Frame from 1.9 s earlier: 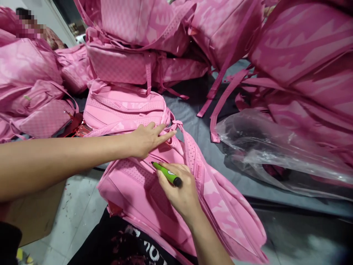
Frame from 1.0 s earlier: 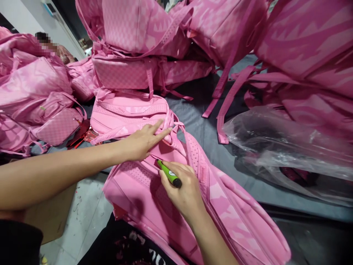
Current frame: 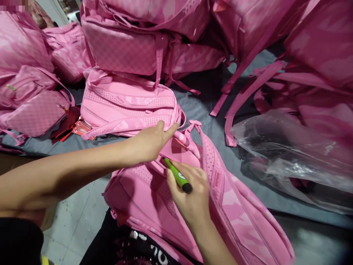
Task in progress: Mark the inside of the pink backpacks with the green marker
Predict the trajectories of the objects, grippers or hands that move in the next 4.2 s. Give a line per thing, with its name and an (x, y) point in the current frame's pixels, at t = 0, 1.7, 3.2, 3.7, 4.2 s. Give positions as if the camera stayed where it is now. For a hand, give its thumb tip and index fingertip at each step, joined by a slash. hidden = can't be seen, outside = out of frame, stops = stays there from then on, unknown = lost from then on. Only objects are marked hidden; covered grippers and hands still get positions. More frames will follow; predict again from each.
green marker: (178, 176) hidden (230, 184) (172, 180) (149, 167)
pink backpack: (188, 202) (178, 206) (175, 218) (172, 205) (167, 200)
left hand: (152, 143)/(175, 125) (154, 146)/(176, 127) (151, 175)/(158, 169) (142, 176)/(140, 158) (139, 173)/(136, 151)

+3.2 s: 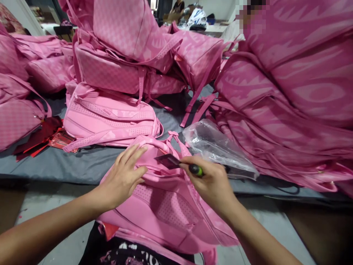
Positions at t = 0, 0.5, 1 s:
green marker: (194, 169) (158, 177) (139, 169)
pink backpack: (163, 202) (160, 195) (155, 193)
left hand: (142, 174)/(147, 168) (135, 176)/(133, 160) (131, 175)/(128, 156)
right hand: (187, 168)/(179, 166) (162, 176)/(162, 180) (135, 175)/(142, 172)

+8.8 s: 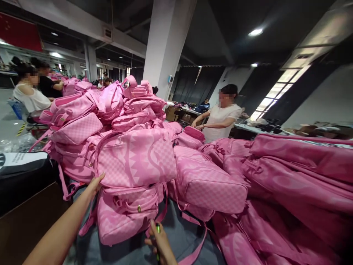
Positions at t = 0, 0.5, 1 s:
green marker: (158, 231) (160, 220) (161, 209)
pink backpack: (137, 157) (148, 143) (108, 105)
left hand: (109, 168)/(109, 169) (120, 123)/(119, 125) (103, 85)/(96, 77)

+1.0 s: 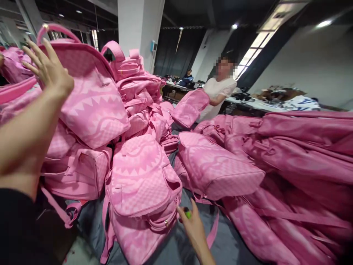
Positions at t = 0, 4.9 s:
pink backpack: (142, 188) outside

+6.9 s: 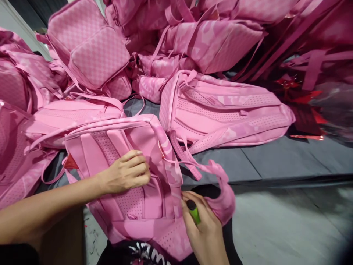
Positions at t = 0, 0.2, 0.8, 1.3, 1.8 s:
green marker: (194, 211) (198, 194) (186, 186) (196, 180) (150, 165)
pink backpack: (135, 184) (130, 179) (129, 178) (129, 179) (127, 184)
left hand: (146, 171)/(147, 175) (149, 169)/(151, 170) (150, 172)/(151, 176) (137, 157)/(140, 161) (135, 159)/(139, 162)
right hand: (182, 203)/(180, 194) (187, 182)/(178, 175) (172, 176)/(172, 181) (175, 173)/(168, 168) (152, 163)/(145, 160)

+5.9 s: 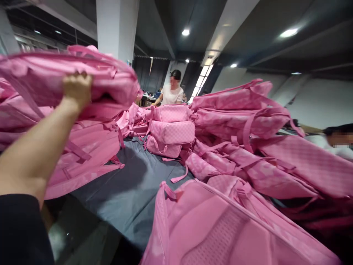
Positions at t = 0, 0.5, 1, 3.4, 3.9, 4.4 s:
pink backpack: hidden hidden (152, 208) (125, 178) stops
pink backpack: (72, 81) (90, 98) (140, 126) (140, 126) (140, 126) hidden
pink backpack: (245, 195) (245, 195) (245, 195) outside outside outside
left hand: (90, 76)/(84, 76) (105, 121)/(95, 121) outside/(157, 214) (234, 258)/(214, 227) outside outside

